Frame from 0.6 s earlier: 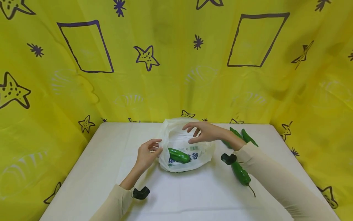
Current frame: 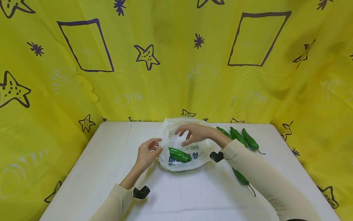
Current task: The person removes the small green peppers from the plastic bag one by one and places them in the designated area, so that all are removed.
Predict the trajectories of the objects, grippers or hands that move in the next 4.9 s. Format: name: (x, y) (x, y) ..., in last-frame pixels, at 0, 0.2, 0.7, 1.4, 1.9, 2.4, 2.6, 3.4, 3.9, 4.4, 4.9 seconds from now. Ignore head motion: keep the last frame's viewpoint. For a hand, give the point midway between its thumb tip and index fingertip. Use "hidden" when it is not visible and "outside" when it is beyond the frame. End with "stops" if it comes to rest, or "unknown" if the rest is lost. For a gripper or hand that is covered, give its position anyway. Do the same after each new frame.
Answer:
small green pepper: (180, 155) (180, 155) (180, 155) (180, 154) (179, 154) (180, 154) (179, 152) (180, 150) (180, 149) (183, 144) (184, 137)
right hand: (181, 141) (180, 142) (178, 149) (176, 151) (176, 151) (176, 151) (177, 150) (180, 149) (181, 148) (184, 143) (185, 137)

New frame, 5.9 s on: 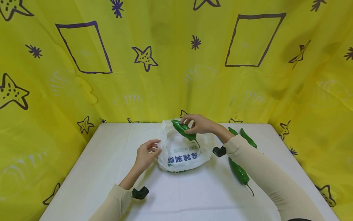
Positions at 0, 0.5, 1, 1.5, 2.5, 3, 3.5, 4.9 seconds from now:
small green pepper: (185, 130) (187, 132) (198, 135) (213, 138) (236, 148) (243, 152) (249, 157) (252, 168)
right hand: (186, 129) (188, 131) (199, 134) (215, 137) (238, 147) (246, 150) (253, 155) (255, 164)

